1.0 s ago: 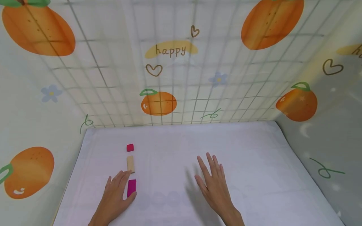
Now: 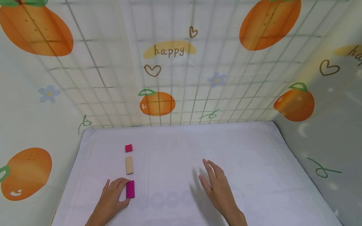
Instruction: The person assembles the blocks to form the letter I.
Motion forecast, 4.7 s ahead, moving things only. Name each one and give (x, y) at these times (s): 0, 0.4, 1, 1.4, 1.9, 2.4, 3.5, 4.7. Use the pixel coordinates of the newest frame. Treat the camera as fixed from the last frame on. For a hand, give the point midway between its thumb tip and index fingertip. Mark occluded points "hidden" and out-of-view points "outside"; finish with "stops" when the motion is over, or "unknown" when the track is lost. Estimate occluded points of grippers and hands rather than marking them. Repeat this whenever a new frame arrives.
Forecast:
magenta rectangular block: (130, 190) (140, 189) (170, 183) (182, 184) (188, 188) stops
left hand: (144, 188) (153, 187) (182, 181) (193, 182) (198, 185) (198, 186) (198, 185) (146, 170)
right hand: (212, 166) (212, 166) (209, 169) (208, 170) (207, 173) (206, 176) (199, 185) (199, 187)

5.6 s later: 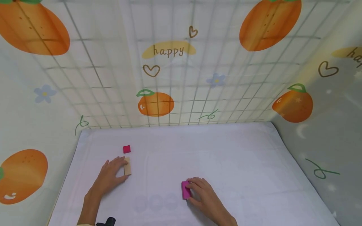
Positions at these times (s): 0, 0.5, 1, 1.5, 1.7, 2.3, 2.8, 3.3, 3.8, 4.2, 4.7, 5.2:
natural wood rectangular block: (127, 166) (127, 166) (136, 165) (154, 163) (162, 166) (177, 169) (182, 170) stops
left hand: (141, 167) (142, 168) (150, 167) (168, 166) (175, 168) (189, 172) (193, 173) stops
right hand: (198, 189) (198, 189) (198, 189) (197, 189) (198, 189) (197, 189) (197, 189) (197, 188) (197, 188) (197, 188) (196, 186) (196, 177)

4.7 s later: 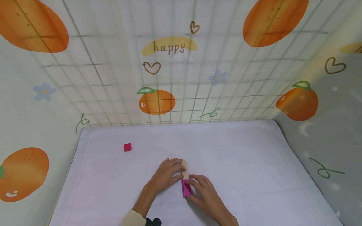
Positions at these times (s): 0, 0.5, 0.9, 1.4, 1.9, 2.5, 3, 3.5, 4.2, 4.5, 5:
small red cube block: (128, 148) (128, 148) (128, 148) (128, 148) (128, 148) (128, 148) (128, 147) (129, 147) (152, 145) (166, 147) (180, 150)
left hand: (195, 171) (195, 171) (194, 169) (170, 155) (152, 147) (141, 146) (141, 147) (142, 147) (164, 144) (179, 146) (191, 150)
right hand: (197, 185) (197, 176) stops

